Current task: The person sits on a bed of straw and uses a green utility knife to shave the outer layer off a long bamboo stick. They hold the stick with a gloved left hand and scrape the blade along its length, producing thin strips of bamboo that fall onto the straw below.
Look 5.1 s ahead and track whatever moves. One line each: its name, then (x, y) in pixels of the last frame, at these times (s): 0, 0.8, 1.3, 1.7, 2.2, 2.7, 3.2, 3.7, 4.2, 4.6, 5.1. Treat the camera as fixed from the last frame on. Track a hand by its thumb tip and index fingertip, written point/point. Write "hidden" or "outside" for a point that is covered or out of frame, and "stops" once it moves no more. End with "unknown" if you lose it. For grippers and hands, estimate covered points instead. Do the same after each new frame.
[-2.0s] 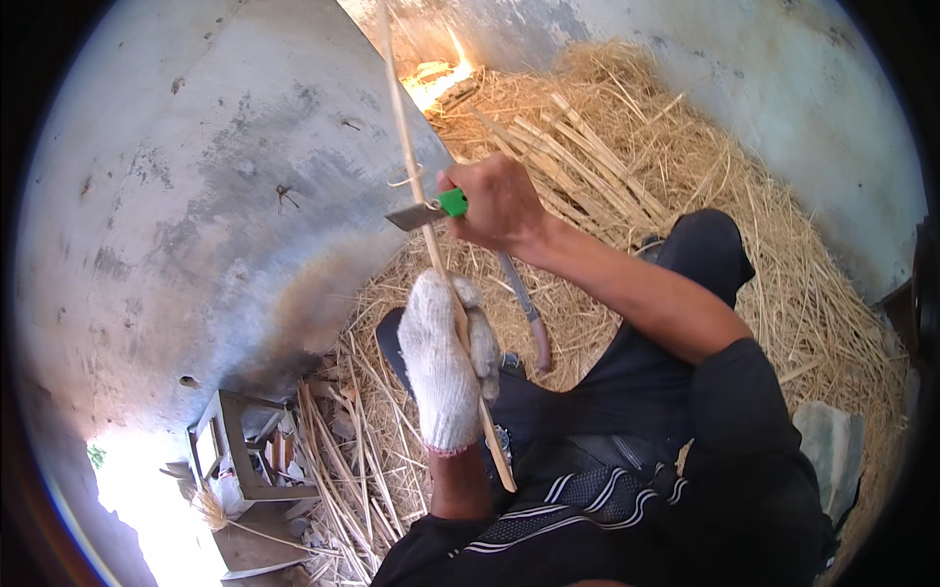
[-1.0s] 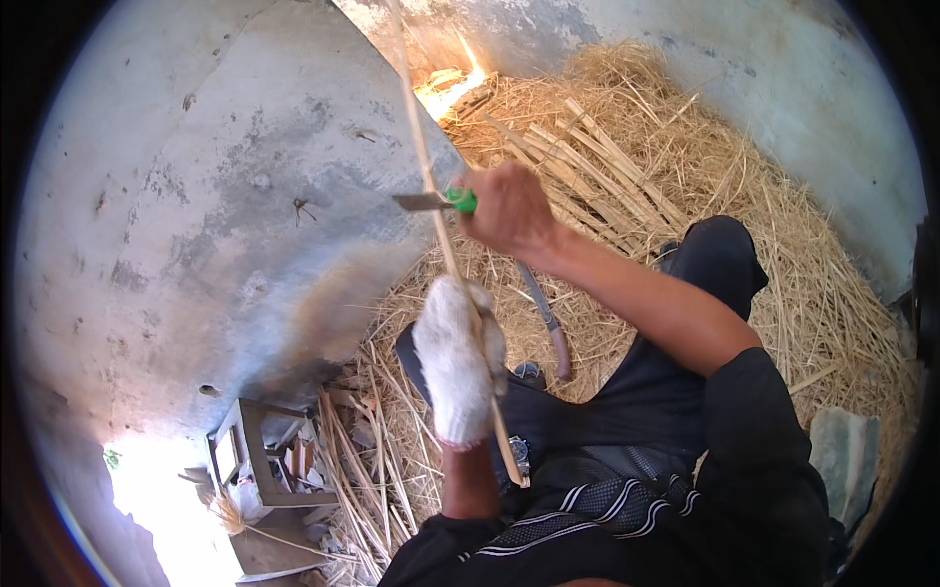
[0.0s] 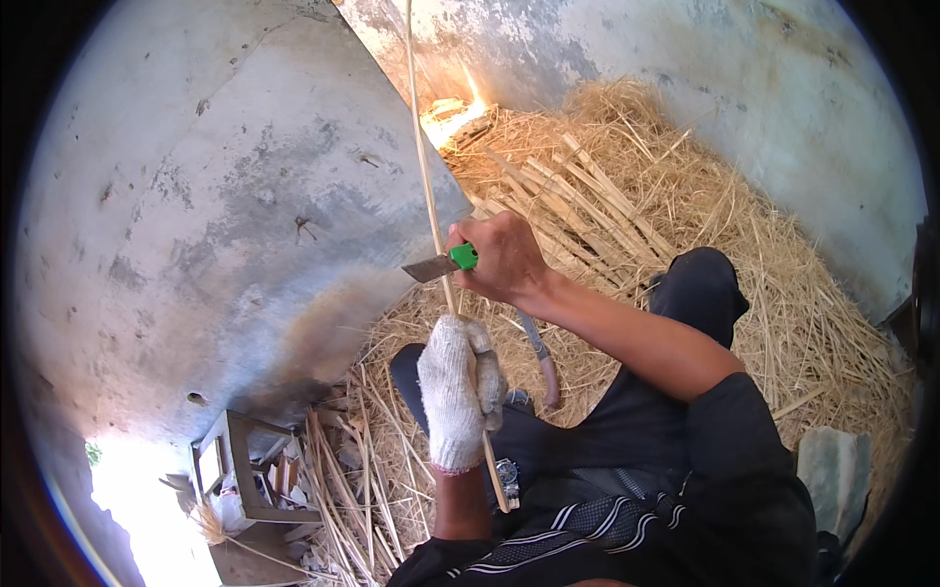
long bamboo stick: (438, 247) (479, 279) (438, 254) (467, 271) (532, 288) (466, 285) (444, 285) (403, 259) (419, 260) (382, 261) (413, 237)
green utility knife: (463, 257) (535, 128) (470, 258) (481, 176) (566, 106) (529, 128) (467, 181) (482, 165) (481, 184) (444, 252) (457, 240)
left hand: (445, 325)/(479, 340) (493, 374)/(506, 393) (466, 348)/(466, 369) (500, 371)/(500, 399) (539, 419)/(532, 423) (483, 394)/(477, 407) (475, 395)/(468, 389) (421, 291)/(429, 308) (438, 328)/(440, 337) (397, 298)/(419, 312) (391, 261)/(415, 304)
right hand: (451, 231)/(472, 256) (531, 145)/(540, 161) (455, 241)/(474, 252) (487, 187)/(497, 201) (570, 116)/(576, 128) (499, 131)/(500, 155) (427, 205)/(449, 225) (435, 167)/(426, 185) (427, 189)/(408, 213) (401, 260)/(424, 280) (441, 222)/(465, 230)

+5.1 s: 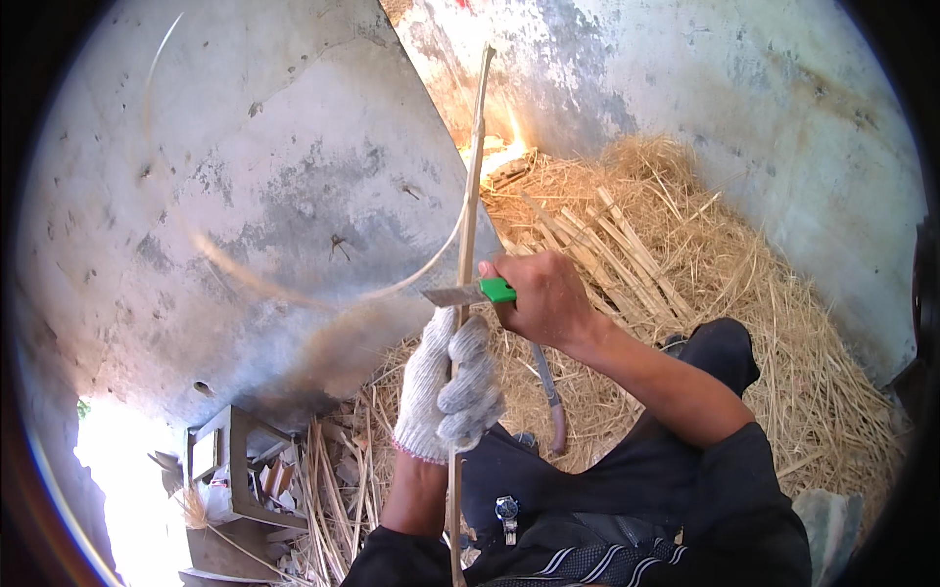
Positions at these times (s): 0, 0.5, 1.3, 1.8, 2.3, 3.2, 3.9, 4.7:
long bamboo stick: (463, 286) (479, 313) (464, 321) (492, 341) (471, 335) (485, 341) (529, 362) (469, 338)
green utility knife: (498, 291) (510, 260) (517, 255) (525, 229) (496, 313) (507, 263) (551, 198) (488, 311)
left hand: (439, 305)/(458, 348) (471, 326)/(490, 370) (459, 330)/(480, 361) (469, 364)/(507, 380) (472, 348)/(492, 358) (474, 361)/(501, 385) (525, 400)/(536, 424) (479, 357)/(490, 365)
right hand: (486, 273)/(506, 283) (508, 240)/(522, 259) (487, 279)/(525, 288) (495, 235)/(509, 263) (490, 296)/(506, 307) (503, 264)/(521, 283) (551, 201)/(568, 222) (488, 296)/(494, 306)

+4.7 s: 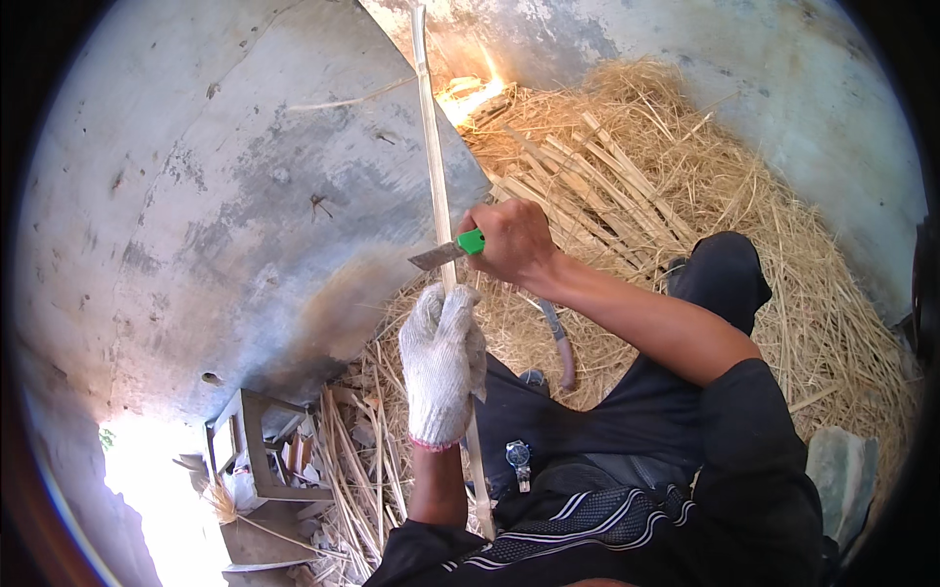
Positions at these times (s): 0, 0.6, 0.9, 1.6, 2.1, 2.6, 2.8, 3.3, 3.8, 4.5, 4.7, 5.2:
long bamboo stick: (448, 271) (489, 272) (455, 270) (436, 264) (454, 270) (520, 279) (485, 269) (436, 272) (470, 267) (431, 244) (427, 243) (462, 239)
green utility knife: (470, 242) (511, 127) (558, 109) (484, 221) (479, 216) (529, 103) (568, 100) (475, 200) (514, 134) (464, 249) (458, 241) (527, 124)
left hand: (461, 291)/(476, 299) (502, 308)/(512, 325) (469, 306)/(484, 306) (442, 286)/(463, 285) (464, 292)/(486, 297) (522, 338)/(535, 358) (492, 332)/(513, 347) (431, 292)/(462, 273) (488, 306)/(502, 305) (428, 266)/(471, 297) (421, 274)/(471, 308) (453, 250)/(499, 290)
right hand: (468, 226)/(476, 236) (507, 140)/(513, 154) (532, 112)/(538, 139) (456, 213)/(491, 236) (470, 192)/(482, 209) (524, 111)/(530, 134) (551, 104)/(552, 125) (434, 200)/(453, 236) (466, 131)/(481, 173) (448, 219)/(466, 235) (444, 215)/(459, 234) (512, 128)/(521, 156)

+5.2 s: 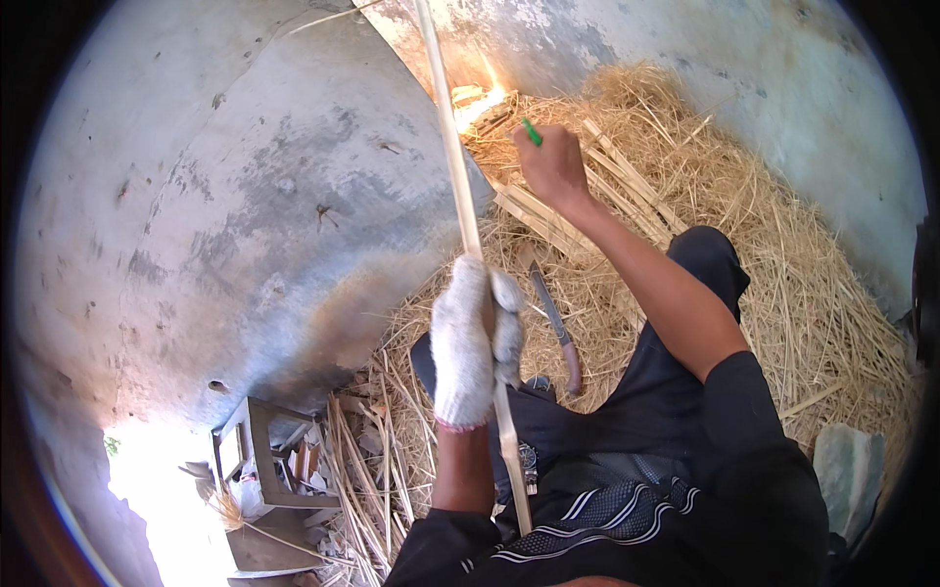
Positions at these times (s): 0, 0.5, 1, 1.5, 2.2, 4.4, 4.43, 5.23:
long bamboo stick: (472, 247) (469, 250) (446, 236) (449, 234) (421, 237) (417, 277) (423, 277) (439, 261)
green utility knife: (532, 134) (499, 171) (484, 241) (477, 234) (515, 115) (459, 284) (462, 284) (471, 264)
left hand: (462, 257)/(507, 296) (460, 245)/(498, 259) (437, 249)/(474, 272) (451, 260)/(484, 282) (428, 271)/(460, 280) (420, 296)/(455, 309) (422, 296)/(458, 310) (445, 299)/(473, 310)
right hand: (517, 137)/(526, 165) (458, 164)/(488, 208) (463, 228)/(483, 240) (467, 204)/(484, 225) (477, 114)/(491, 151) (433, 270)/(460, 276) (435, 269)/(462, 277) (447, 253)/(463, 263)

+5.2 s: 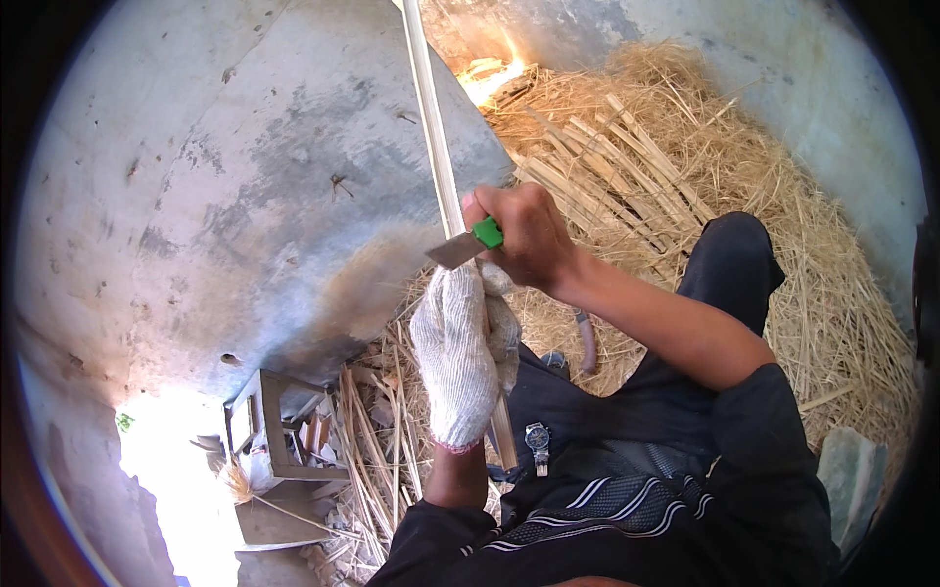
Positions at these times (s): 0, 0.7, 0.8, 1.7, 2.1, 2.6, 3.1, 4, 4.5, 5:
long bamboo stick: (454, 227) (443, 208) (459, 219) (438, 214) (484, 217) (405, 208) (430, 208) (418, 225) (434, 236) (431, 237)
green utility knife: (488, 232) (482, 202) (484, 163) (475, 208) (508, 72) (438, 211) (475, 218) (529, 67) (460, 214) (467, 240)
left hand: (459, 268)/(489, 281) (453, 274)/(493, 291) (471, 286)/(511, 306) (451, 291)/(492, 309) (485, 322)/(517, 343) (428, 267)/(451, 263) (444, 251)/(462, 260) (447, 279)/(468, 285) (439, 262)/(463, 269) (434, 257)/(462, 268)
right hand: (462, 220)/(479, 231) (472, 166)/(489, 188) (483, 142)/(500, 166) (469, 192)/(472, 196) (488, 76)/(500, 111) (402, 213)/(432, 234) (460, 179)/(483, 208) (512, 68)/(528, 94) (423, 216)/(454, 231) (450, 212)/(481, 229)

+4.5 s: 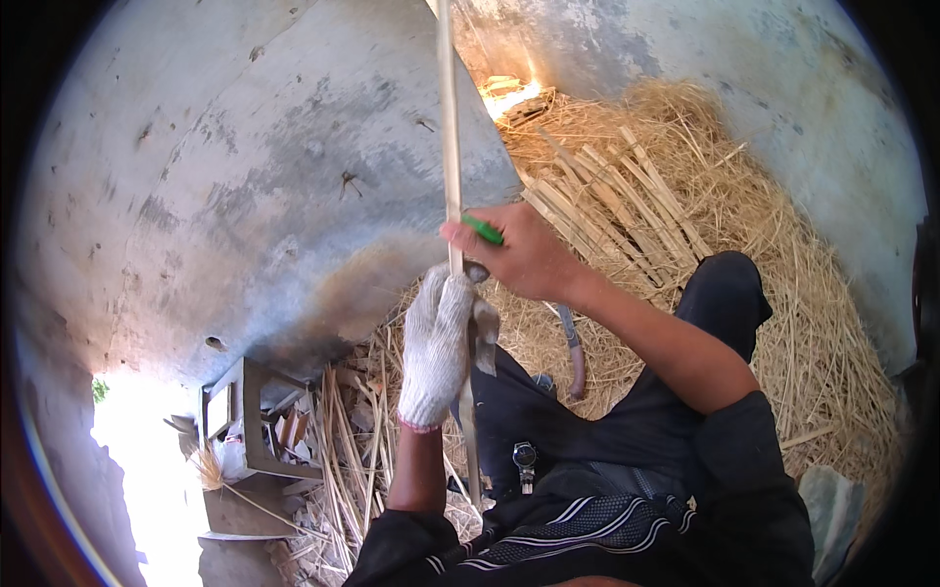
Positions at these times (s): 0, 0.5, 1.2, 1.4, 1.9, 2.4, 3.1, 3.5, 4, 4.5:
long bamboo stick: (455, 249) (455, 249) (430, 252) (446, 253) (426, 231) (460, 224) (453, 261) (479, 263) (449, 278) (488, 268)
green utility knife: (483, 230) (487, 257) (510, 107) (509, 165) (481, 240) (527, 173) (524, 186) (545, 160) (675, 123) (580, 143)
left hand: (458, 276)/(479, 285) (457, 270)/(481, 284) (438, 273)/(465, 289) (451, 275)/(471, 286) (432, 256)/(455, 272) (457, 282)/(471, 297) (463, 295)/(480, 311) (477, 311)/(472, 320) (456, 321)/(470, 328) (483, 331)/(477, 325)
right hand: (449, 228)/(473, 247) (474, 228)/(501, 248) (488, 101)/(510, 136) (472, 164)/(494, 215) (452, 224)/(478, 238) (476, 166)/(487, 199) (473, 181)/(480, 184) (505, 160)/(514, 143) (641, 104)/(646, 114) (540, 144)/(521, 160)

